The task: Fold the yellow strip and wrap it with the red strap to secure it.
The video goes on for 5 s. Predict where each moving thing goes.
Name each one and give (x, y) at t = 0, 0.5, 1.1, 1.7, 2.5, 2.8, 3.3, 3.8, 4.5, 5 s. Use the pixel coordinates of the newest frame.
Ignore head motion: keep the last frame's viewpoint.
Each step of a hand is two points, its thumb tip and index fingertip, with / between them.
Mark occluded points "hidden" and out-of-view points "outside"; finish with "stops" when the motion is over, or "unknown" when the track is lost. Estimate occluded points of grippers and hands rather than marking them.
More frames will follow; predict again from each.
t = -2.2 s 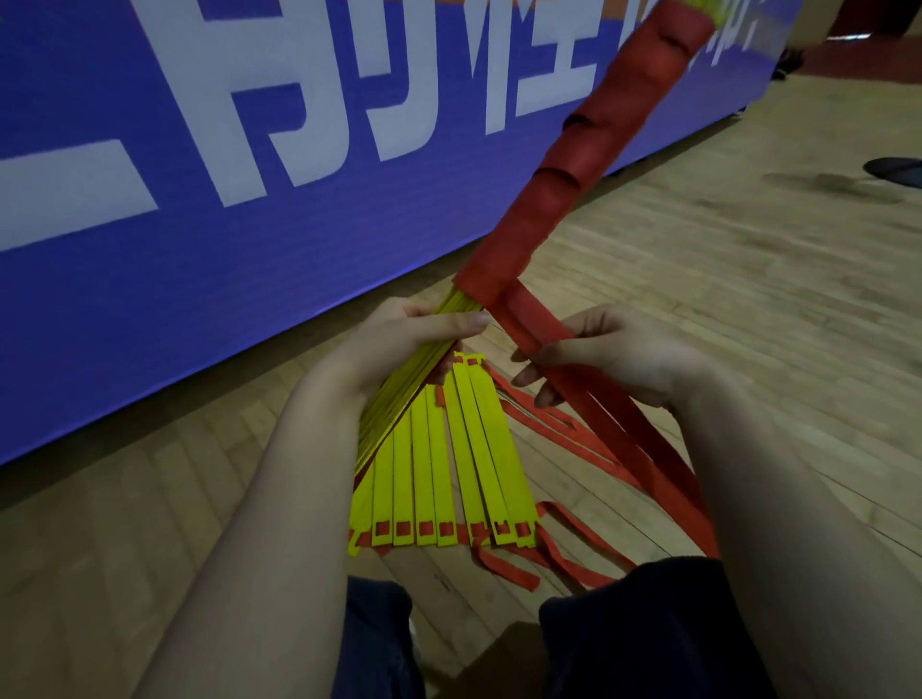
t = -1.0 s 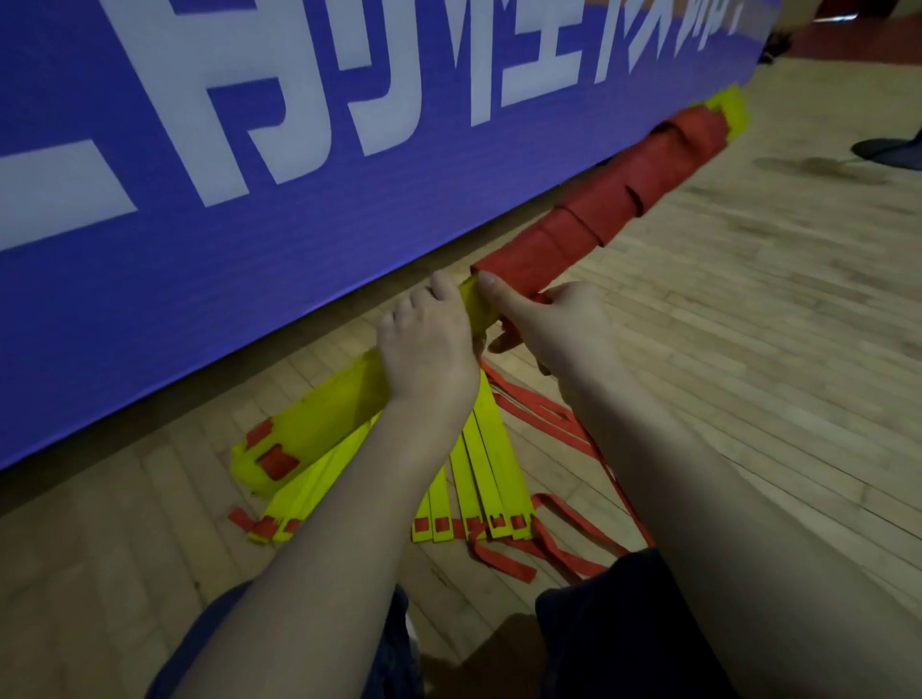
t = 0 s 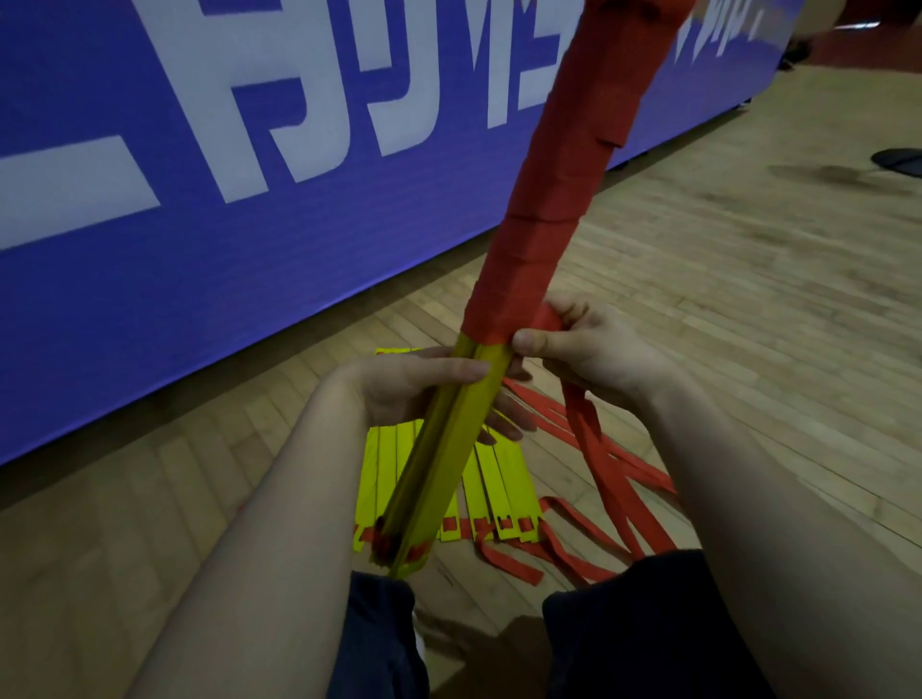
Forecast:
bundle of yellow slats: (516, 281) (556, 285) (477, 253) (514, 299) (572, 265) (554, 273) (522, 271) (474, 263) (522, 275) (559, 264)
red strap: (576, 396) (592, 382) (581, 378) (571, 399) (605, 380) (595, 393) (612, 381) (584, 383) (569, 393) (592, 379)
left hand: (512, 384)/(528, 383) (501, 389)/(496, 389) (479, 339)/(463, 336) (471, 337)/(457, 308) (563, 337)/(521, 302) (567, 391)/(573, 405) (520, 368)/(510, 386) (471, 346)/(463, 343) (525, 360)/(456, 276) (527, 305)/(536, 326)
right hand: (510, 344)/(507, 329) (540, 350)/(526, 343) (526, 349)/(511, 356) (512, 279)/(511, 332) (553, 282)/(576, 311) (548, 306)/(571, 340) (556, 341)/(534, 336) (526, 347)/(521, 345) (492, 277)/(499, 325) (558, 287)/(528, 305)

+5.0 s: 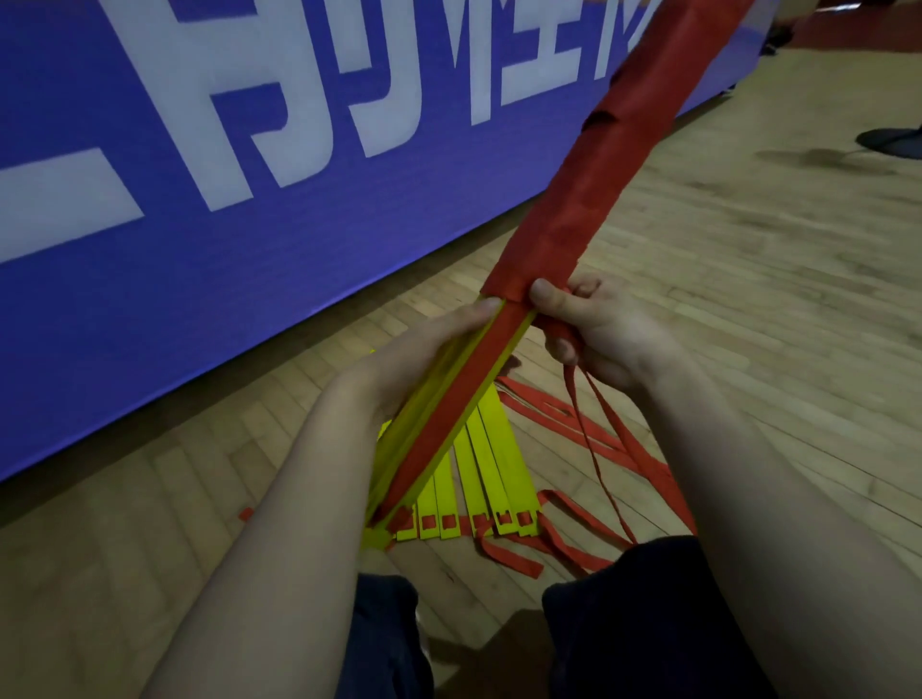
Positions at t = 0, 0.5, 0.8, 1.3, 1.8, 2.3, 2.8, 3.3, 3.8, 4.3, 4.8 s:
bundle of yellow slats: (537, 259) (522, 265) (474, 257) (510, 278) (540, 275) (559, 253) (557, 259) (482, 242) (467, 269) (507, 290) (553, 241)
red strap: (573, 372) (590, 367) (583, 368) (590, 390) (595, 396) (590, 380) (590, 379) (567, 374) (559, 380) (552, 397) (576, 375)
left hand: (508, 302)/(520, 322) (489, 323)/(492, 334) (485, 310)/(457, 334) (486, 326)/(434, 296) (497, 370)/(469, 312) (526, 345)/(523, 344) (531, 350)/(522, 378) (468, 323)/(456, 357) (471, 328)/(449, 337) (447, 347)/(432, 314) (522, 303)/(489, 278)
right hand: (534, 282)/(509, 301) (548, 338)/(523, 334) (530, 341)/(517, 354) (499, 318)/(501, 344) (503, 260)/(521, 319) (519, 289)/(532, 316) (549, 317)/(521, 328) (532, 332)/(518, 349) (520, 361)/(500, 354) (484, 327)/(486, 337) (522, 269)/(540, 285)

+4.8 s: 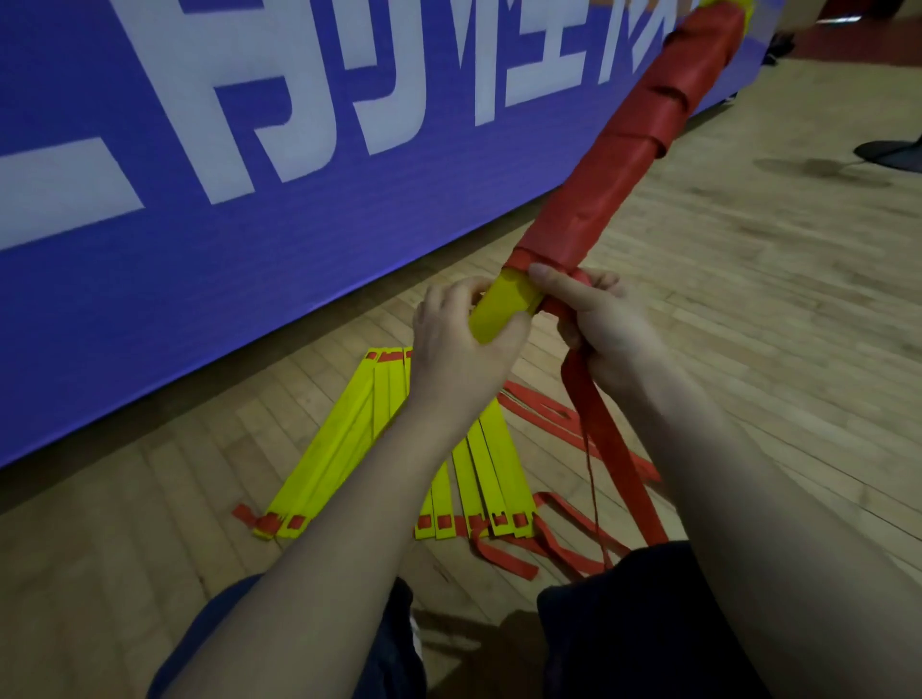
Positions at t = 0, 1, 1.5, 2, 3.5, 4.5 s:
bundle of yellow slats: (559, 242) (508, 251) (477, 251) (521, 250) (570, 247) (519, 269)
red strap: (579, 378) (572, 397) (562, 380) (577, 393) (574, 384) (561, 401)
left hand: (527, 303)/(493, 278) (456, 396)/(464, 356) (462, 323)/(421, 304) (478, 329)/(437, 302) (542, 372)/(516, 409) (463, 358)/(438, 359)
right hand: (528, 270)/(545, 286) (536, 371)/(514, 384) (487, 325)/(486, 344) (482, 271)/(498, 326) (546, 345)/(511, 340) (485, 343)/(482, 353)

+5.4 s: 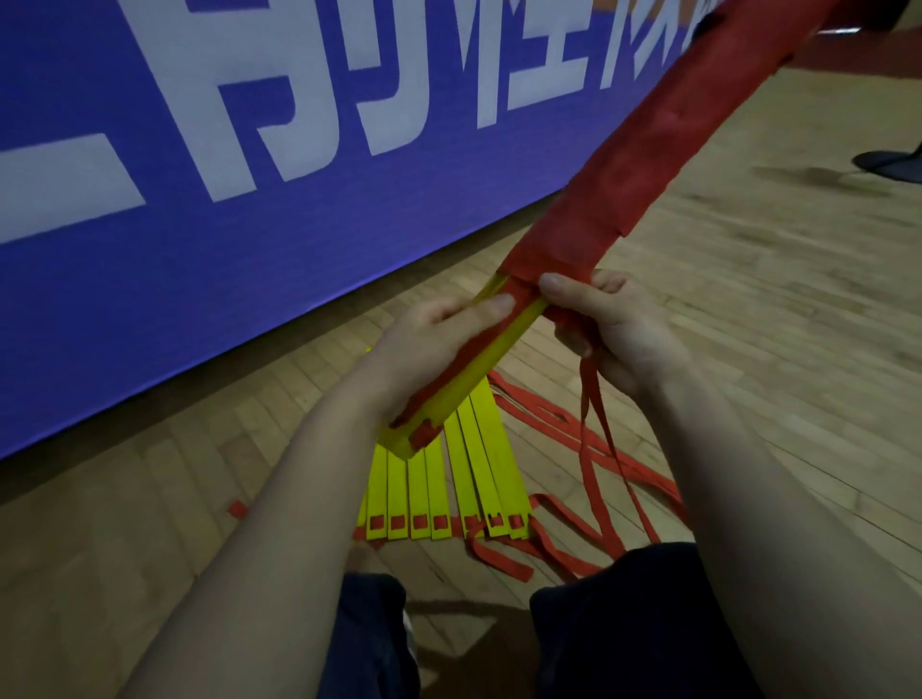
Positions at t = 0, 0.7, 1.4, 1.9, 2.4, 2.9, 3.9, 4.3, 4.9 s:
bundle of yellow slats: (591, 219) (571, 248) (503, 240) (543, 266) (626, 263) (585, 249) (507, 221) (464, 224) (534, 298)
red strap: (591, 375) (591, 394) (581, 380) (567, 403) (565, 394) (558, 395) (565, 388) (565, 371) (556, 401)
left hand: (520, 307)/(499, 314) (471, 428)/(490, 400) (466, 373)/(454, 365) (496, 350)/(434, 320) (521, 336)/(508, 300) (545, 373)/(528, 398) (466, 355)/(462, 370) (447, 354)/(439, 355) (449, 376)/(448, 347)
right hand: (533, 283)/(540, 304) (541, 355)/(529, 349) (515, 349)/(509, 359) (481, 292)/(492, 345) (515, 272)/(523, 310) (491, 318)/(504, 337) (530, 361)/(513, 378) (515, 339)/(519, 364) (479, 322)/(484, 362)

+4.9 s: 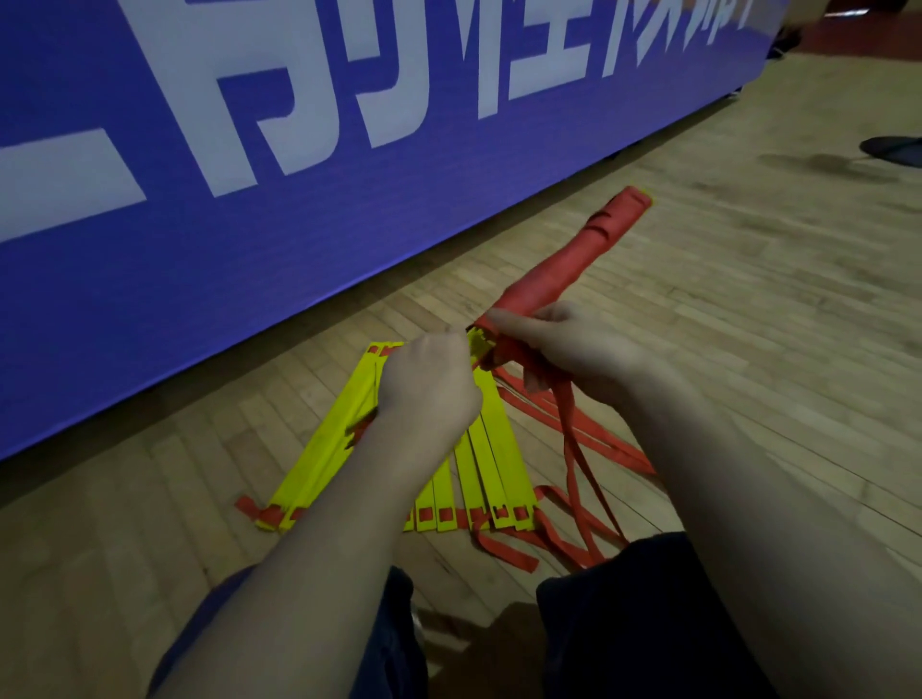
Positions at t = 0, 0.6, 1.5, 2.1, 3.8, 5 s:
bundle of yellow slats: (539, 288) (585, 236) (596, 212) (522, 302) (501, 251) (528, 287)
red strap: (562, 392) (553, 370) (577, 368) (532, 404) (530, 381) (530, 404)
left hand: (454, 368)/(453, 339) (516, 304)/(504, 291) (494, 386)/(490, 369) (447, 372)/(417, 344) (476, 315)/(474, 334) (505, 379)/(463, 344)
right hand: (484, 313)/(489, 353) (524, 274)/(542, 300) (542, 305)/(530, 324) (480, 349)/(466, 364) (490, 344)/(476, 356) (473, 321)/(475, 339)

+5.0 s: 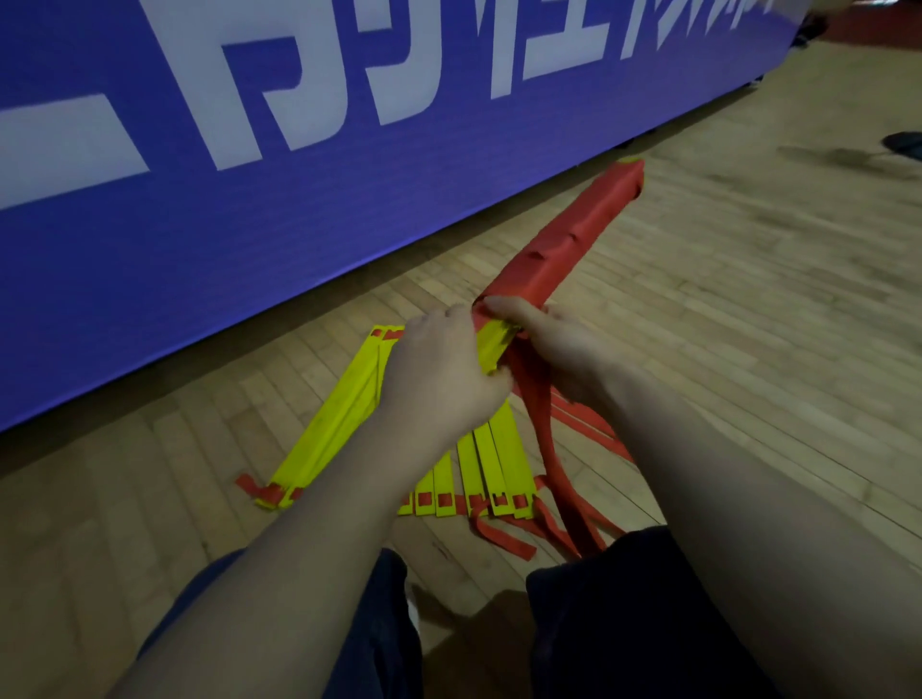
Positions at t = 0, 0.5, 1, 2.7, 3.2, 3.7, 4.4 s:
bundle of yellow slats: (539, 271) (577, 221) (507, 237) (537, 313) (482, 328) (428, 342) (422, 371)
red strap: (536, 392) (558, 376) (565, 383) (550, 415) (558, 407) (566, 397) (566, 381)
right hand: (480, 304)/(482, 323) (552, 271)/(506, 297) (526, 370)/(515, 370) (522, 277)/(524, 306) unknown

